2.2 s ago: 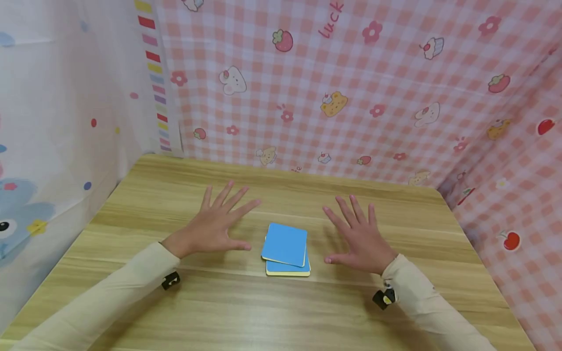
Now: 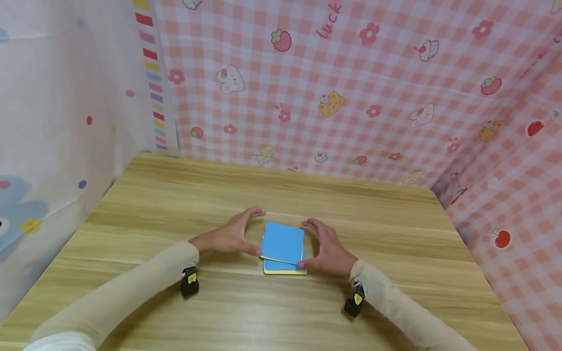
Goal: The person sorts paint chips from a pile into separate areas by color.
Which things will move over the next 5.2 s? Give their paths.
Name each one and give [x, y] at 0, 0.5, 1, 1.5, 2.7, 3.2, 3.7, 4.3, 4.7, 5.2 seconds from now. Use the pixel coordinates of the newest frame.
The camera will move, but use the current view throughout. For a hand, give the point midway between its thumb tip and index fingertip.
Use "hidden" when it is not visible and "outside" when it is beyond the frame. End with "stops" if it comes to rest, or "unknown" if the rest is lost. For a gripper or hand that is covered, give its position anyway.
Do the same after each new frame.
blue paint chip: [283, 243] [283, 243] [282, 241] [283, 239] [288, 201] [288, 197] [286, 195] [286, 199] [284, 201] [283, 205]
left hand: [263, 227] [267, 233] [267, 234] [267, 231] [271, 195] [270, 191] [269, 190] [271, 194] [271, 198] [268, 191]
right hand: [298, 239] [297, 242] [297, 239] [297, 236] [303, 199] [302, 193] [301, 193] [299, 197] [296, 200] [299, 197]

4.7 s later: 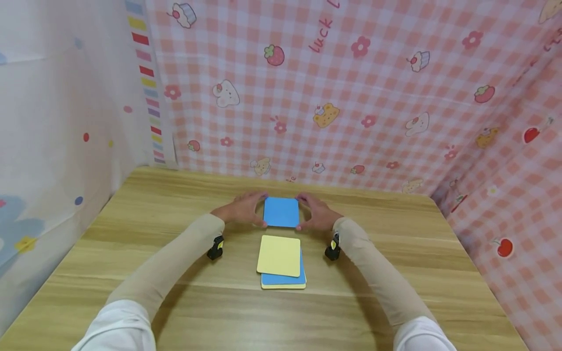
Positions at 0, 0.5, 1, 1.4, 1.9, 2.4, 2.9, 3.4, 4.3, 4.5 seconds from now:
left hand: [268, 208] [265, 202] [262, 191] [261, 194] [261, 212] [263, 229] [261, 236] [263, 243] [267, 244] [266, 237]
right hand: [293, 210] [297, 206] [301, 198] [304, 202] [306, 217] [304, 232] [301, 241] [295, 247] [294, 246] [296, 243]

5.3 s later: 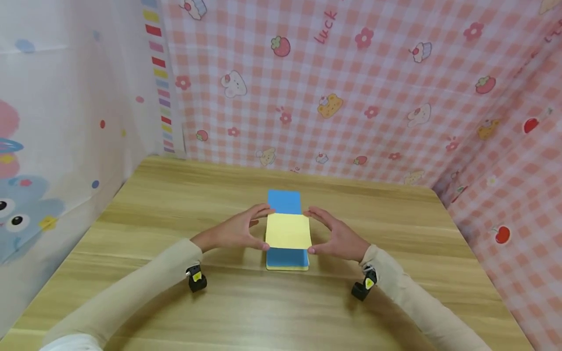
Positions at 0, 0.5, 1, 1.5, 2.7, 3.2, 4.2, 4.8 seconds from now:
yellow paint chip: [288, 231] [287, 239] [287, 253] [288, 272] [281, 307] stops
left hand: [270, 223] [270, 231] [269, 244] [269, 262] [267, 298] [267, 289] [266, 241] [267, 234]
right hand: [305, 227] [304, 234] [302, 250] [304, 267] [295, 302] [295, 300] [301, 259] [304, 240]

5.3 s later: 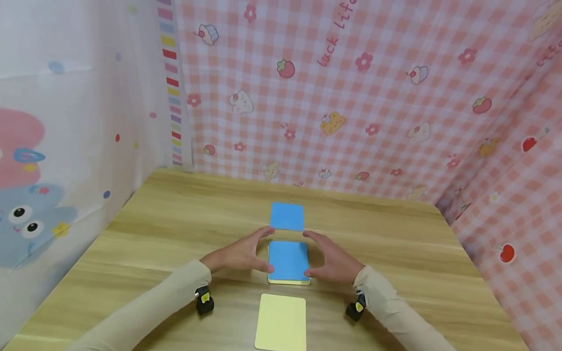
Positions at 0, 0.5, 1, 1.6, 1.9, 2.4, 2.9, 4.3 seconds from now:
blue paint chip: [289, 260] [289, 261] [288, 261] [289, 257] [289, 257] [289, 256] [289, 246] [288, 220]
left hand: [274, 244] [275, 253] [275, 253] [275, 251] [275, 251] [275, 249] [274, 241] [275, 217]
right hand: [301, 248] [301, 254] [299, 256] [300, 254] [300, 254] [301, 253] [302, 244] [299, 220]

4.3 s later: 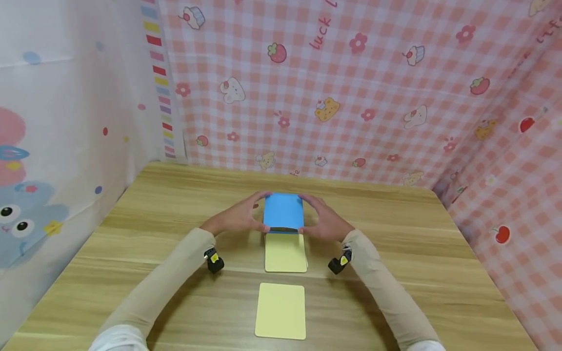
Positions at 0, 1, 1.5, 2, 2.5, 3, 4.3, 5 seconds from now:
blue paint chip: [284, 211] [284, 199] [285, 202] [285, 204] stops
left hand: [271, 208] [272, 197] [273, 199] [274, 200] [273, 201] [273, 195] [271, 211] [268, 233]
right hand: [296, 210] [294, 199] [294, 200] [295, 202] [295, 204] [295, 200] [306, 212] [302, 235]

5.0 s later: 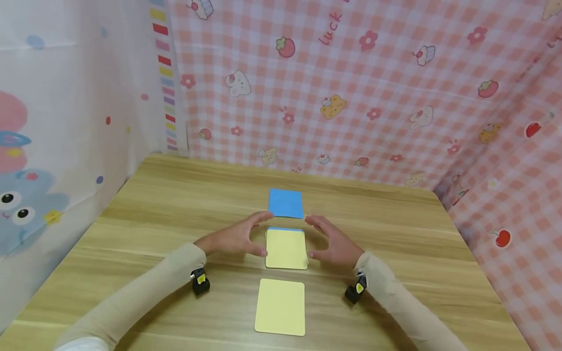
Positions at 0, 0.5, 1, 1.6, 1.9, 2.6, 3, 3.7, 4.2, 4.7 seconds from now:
yellow paint chip: [286, 250] [286, 249] [287, 249] [285, 249] [285, 248] [288, 230] [289, 234] [288, 255] [285, 277] [283, 291]
left hand: [270, 230] [272, 239] [271, 242] [272, 243] [273, 241] [272, 226] [273, 227] [272, 248] [268, 270] [268, 282]
right hand: [304, 232] [300, 243] [299, 245] [298, 246] [297, 245] [304, 229] [307, 232] [306, 252] [302, 275] [302, 288]

